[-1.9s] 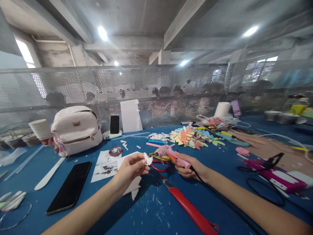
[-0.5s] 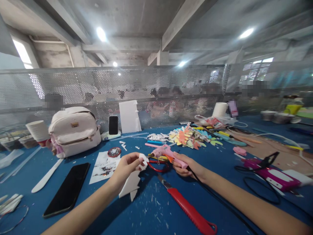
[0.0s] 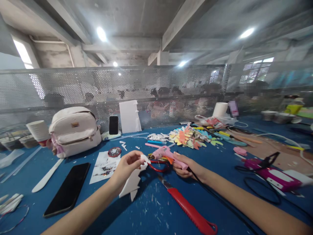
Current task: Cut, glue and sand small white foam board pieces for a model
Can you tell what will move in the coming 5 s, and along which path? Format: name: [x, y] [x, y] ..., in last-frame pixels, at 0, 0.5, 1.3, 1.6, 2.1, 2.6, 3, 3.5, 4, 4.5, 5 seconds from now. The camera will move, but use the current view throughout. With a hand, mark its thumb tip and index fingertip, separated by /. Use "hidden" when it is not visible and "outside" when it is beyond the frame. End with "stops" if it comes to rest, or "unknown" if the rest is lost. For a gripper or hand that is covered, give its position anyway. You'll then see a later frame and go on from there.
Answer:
pink hot glue gun: [165, 153] [165, 154] [165, 154] [165, 155] [165, 154] [165, 153] [165, 154] [165, 153] [165, 153] [192, 137] hidden
curved white foam piece: [145, 161] [145, 160] [144, 161] [144, 161] [144, 160] [144, 159] [146, 161] [149, 163] [149, 164] [157, 168] [188, 179]
left hand: [145, 158]/[144, 157] [145, 157]/[145, 157] [144, 157]/[144, 158] [145, 158]/[145, 158] [144, 158]/[145, 158] [143, 157]/[144, 157] [145, 159]/[145, 160] [147, 160]/[146, 160] [147, 161]/[146, 160] [159, 164]/[158, 164] [191, 174]/[186, 175]
right hand: [171, 158]/[169, 164] [171, 158]/[171, 165] [171, 158]/[171, 166] [170, 159]/[171, 167] [171, 158]/[173, 168] [171, 159]/[170, 166] [171, 159]/[169, 165] [170, 158]/[170, 166] [170, 158]/[167, 163] [196, 140]/[199, 155] unknown

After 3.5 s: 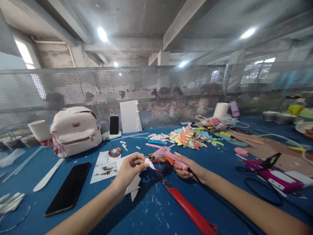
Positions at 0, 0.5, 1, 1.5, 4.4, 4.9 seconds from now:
pink hot glue gun: [165, 153] [166, 154] [192, 137] hidden [213, 156] [213, 156]
curved white foam piece: [149, 163] [149, 164] [158, 168] [189, 179] [152, 188] [152, 188]
small triangular white foam piece: [134, 195] [134, 195] [134, 195] hidden [134, 194] [135, 186]
left hand: [148, 160]/[146, 161] [148, 161]/[147, 160] [160, 165]/[158, 165] [192, 174]/[187, 175] [131, 195]/[133, 191] [136, 187]/[137, 189]
right hand: [171, 159]/[170, 166] [171, 158]/[168, 164] [197, 140]/[200, 155] unknown

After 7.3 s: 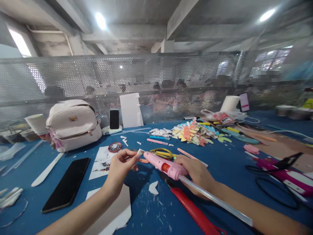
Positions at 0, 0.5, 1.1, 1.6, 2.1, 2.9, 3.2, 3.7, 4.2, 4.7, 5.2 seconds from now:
pink hot glue gun: [169, 167] [169, 167] [169, 167] [168, 167] [174, 154] [170, 157] [169, 156] [169, 156] [176, 150] [175, 158] [175, 153]
left hand: [140, 152]/[138, 156] [140, 152]/[138, 157] [140, 153]/[138, 157] [140, 153]/[138, 157] [134, 149]/[133, 151] [133, 161]/[138, 160] [134, 162]/[138, 160] [136, 162]/[138, 161] [135, 155]/[136, 154] [139, 154]/[139, 156] [135, 156]/[137, 157]
right hand: [176, 174]/[173, 168] [177, 175]/[174, 169] [175, 175]/[173, 170] [175, 174]/[173, 169] [181, 164]/[174, 159] [180, 169]/[173, 156] [178, 168]/[171, 156] [179, 168]/[170, 155] [182, 161]/[173, 157] [180, 169]/[175, 161] [183, 165]/[177, 166]

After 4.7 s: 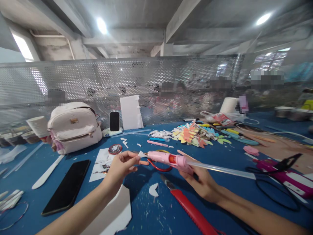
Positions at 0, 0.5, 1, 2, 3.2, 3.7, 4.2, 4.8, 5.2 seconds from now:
pink hot glue gun: [175, 160] [175, 155] [173, 155] [170, 146] [181, 137] [208, 148] [215, 155] stops
right hand: [180, 171]/[175, 163] [182, 166]/[177, 168] [180, 166]/[175, 168] [181, 154]/[178, 164] [186, 148]/[182, 154] [216, 160]/[223, 170] [225, 170]/[226, 168] [228, 183]/[221, 176] [156, 164]/[152, 154]

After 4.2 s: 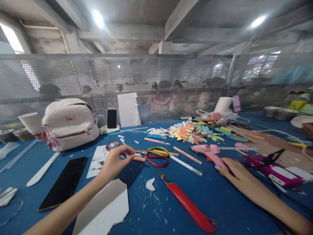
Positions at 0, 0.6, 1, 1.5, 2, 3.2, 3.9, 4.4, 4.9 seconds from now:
small triangular white foam piece: [137, 154] [137, 154] [138, 153] [133, 148] [135, 150] [129, 147] [128, 146] [130, 157] [132, 169]
left hand: [137, 152]/[134, 153] [136, 151]/[134, 153] [135, 151]/[134, 152] [132, 147]/[131, 148] [133, 149]/[131, 150] [128, 146]/[127, 145] [126, 145]/[125, 145] [125, 160]/[122, 162] [107, 181]/[112, 172]
right hand: [218, 165]/[218, 163] [220, 176]/[214, 170] [153, 159]/[150, 150] [137, 149]/[136, 149] [139, 142]/[138, 144] [150, 121]/[151, 118] [130, 143]/[129, 140] [132, 152]/[130, 149] [138, 161]/[138, 159]

